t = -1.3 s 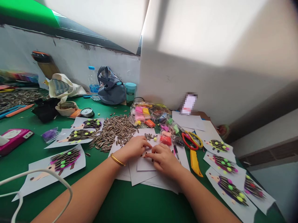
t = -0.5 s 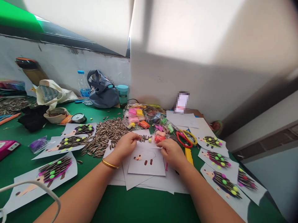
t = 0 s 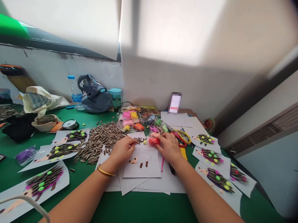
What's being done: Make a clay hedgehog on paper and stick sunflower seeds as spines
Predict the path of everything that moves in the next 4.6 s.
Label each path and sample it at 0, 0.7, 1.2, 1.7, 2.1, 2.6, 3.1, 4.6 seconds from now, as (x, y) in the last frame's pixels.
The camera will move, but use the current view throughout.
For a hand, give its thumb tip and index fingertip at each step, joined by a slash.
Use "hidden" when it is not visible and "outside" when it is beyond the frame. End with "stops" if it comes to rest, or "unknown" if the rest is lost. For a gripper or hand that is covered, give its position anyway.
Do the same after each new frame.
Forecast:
red clay packet: (154, 141) (148, 148) (137, 142) stops
green clay packet: (165, 128) (165, 128) (165, 128) (165, 128) (165, 128) (165, 128) (164, 129) (149, 135)
left hand: (134, 144)/(138, 144) (142, 147)/(143, 144) (133, 137)/(133, 135) (129, 139)/(131, 138) (131, 140)/(132, 138) (136, 146)/(140, 145) unknown
right hand: (157, 144)/(156, 138) (148, 152)/(147, 146) (148, 153)/(148, 146) (161, 142)/(161, 145) (163, 140)/(163, 132) (177, 134)/(172, 129) (172, 130)/(168, 127) (152, 132)/(153, 134)

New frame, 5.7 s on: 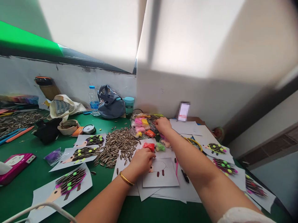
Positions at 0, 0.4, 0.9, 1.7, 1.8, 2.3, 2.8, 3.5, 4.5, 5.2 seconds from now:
yellow clay packet: (145, 122) (145, 122) (145, 123) (155, 141) (155, 143) (162, 150) stops
left hand: (152, 158)/(156, 158) (152, 158)/(156, 158) (152, 159)/(156, 158) (156, 147)/(154, 145) (157, 149)/(154, 147) (156, 150)/(156, 152) (157, 151)/(154, 155) (164, 156)/(160, 160) (162, 155)/(159, 160) (160, 154)/(158, 160)
right hand: (157, 125)/(156, 124) (159, 125)/(158, 125) (146, 128)/(146, 123) (158, 151)/(154, 140) (159, 155)/(156, 143) (163, 154)/(160, 144) (162, 156)/(158, 145) (160, 160)/(162, 161) (162, 156)/(163, 162) (169, 151)/(171, 158)

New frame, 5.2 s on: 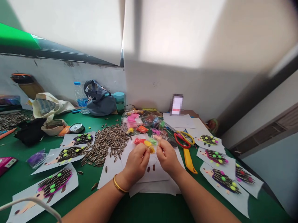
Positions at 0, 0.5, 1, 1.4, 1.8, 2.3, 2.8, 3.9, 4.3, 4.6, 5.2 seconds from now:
yellow clay packet: (149, 146) (151, 150) (155, 152) (155, 152) (151, 149) (150, 148) (150, 149) (153, 149) (152, 147) (153, 146) (154, 146)
left hand: (148, 150)/(146, 156) (150, 149)/(148, 155) (151, 150)/(150, 157) (149, 148)/(148, 154) (146, 145)/(146, 151) (145, 144)/(145, 149) (150, 151)/(151, 156) (147, 147)/(146, 154) (145, 144)/(144, 150) (146, 145)/(145, 153) (147, 146)/(147, 154)
right hand: (157, 147)/(159, 153) (147, 165)/(147, 142) (151, 155)/(152, 153) (148, 160)/(150, 146) (151, 152)/(146, 146) (152, 151)/(148, 140) (153, 149)/(150, 148) (154, 148)/(151, 147) (152, 151)/(154, 144) (154, 151)/(154, 144) (155, 149)/(155, 144)

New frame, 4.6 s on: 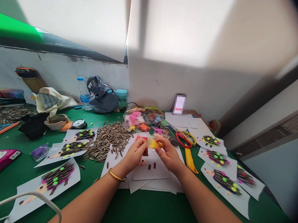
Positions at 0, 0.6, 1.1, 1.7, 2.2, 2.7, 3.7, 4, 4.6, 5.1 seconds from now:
left hand: (148, 144)/(146, 151) (149, 144)/(148, 152) (149, 144)/(148, 152) (148, 143)/(148, 149) (150, 146)/(150, 152) (150, 148)/(150, 152) (146, 144)/(148, 150) (147, 145)/(148, 151) (148, 145)/(148, 152) (150, 148)/(150, 143)
right hand: (156, 149)/(156, 142) (157, 148)/(157, 142) (155, 149)/(156, 143) (153, 153)/(151, 142) (152, 151)/(151, 148) (152, 151)/(149, 145) (152, 156)/(148, 151) (153, 155)/(150, 153) (152, 153)/(153, 144) (152, 150)/(151, 151)

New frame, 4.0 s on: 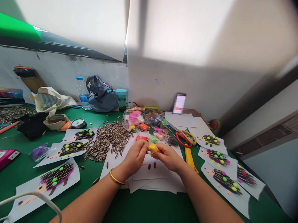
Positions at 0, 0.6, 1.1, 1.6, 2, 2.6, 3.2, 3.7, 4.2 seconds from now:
left hand: (147, 145)/(148, 150) (148, 145)/(148, 152) (150, 148)/(150, 142) (152, 152)/(156, 149) (149, 146)/(151, 145) (152, 150)/(153, 146) (149, 146)/(150, 148) stops
right hand: (153, 155)/(150, 153) (152, 152)/(153, 144) (152, 150)/(151, 150) (153, 152)/(150, 148) (152, 154)/(152, 154) (151, 153)/(151, 151) (150, 154)/(150, 148) (150, 154)/(149, 145) (150, 151)/(150, 151)

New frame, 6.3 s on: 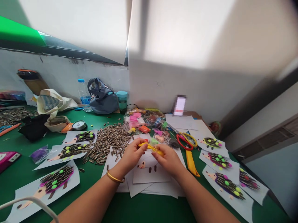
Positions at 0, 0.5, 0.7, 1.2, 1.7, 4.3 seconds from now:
yellow clay packet: (156, 150) (155, 150) (157, 149) (157, 154) (160, 145) (170, 151)
left hand: (148, 144)/(148, 144) (148, 146)/(147, 146) (145, 141)/(146, 138) (151, 150)/(150, 148) (142, 138)/(143, 138) (143, 148)/(154, 137)
right hand: (153, 152)/(153, 151) (154, 151)/(156, 157) (155, 150)/(155, 153) (150, 156)/(149, 150) (159, 146)/(158, 144) (131, 209)/(123, 172)

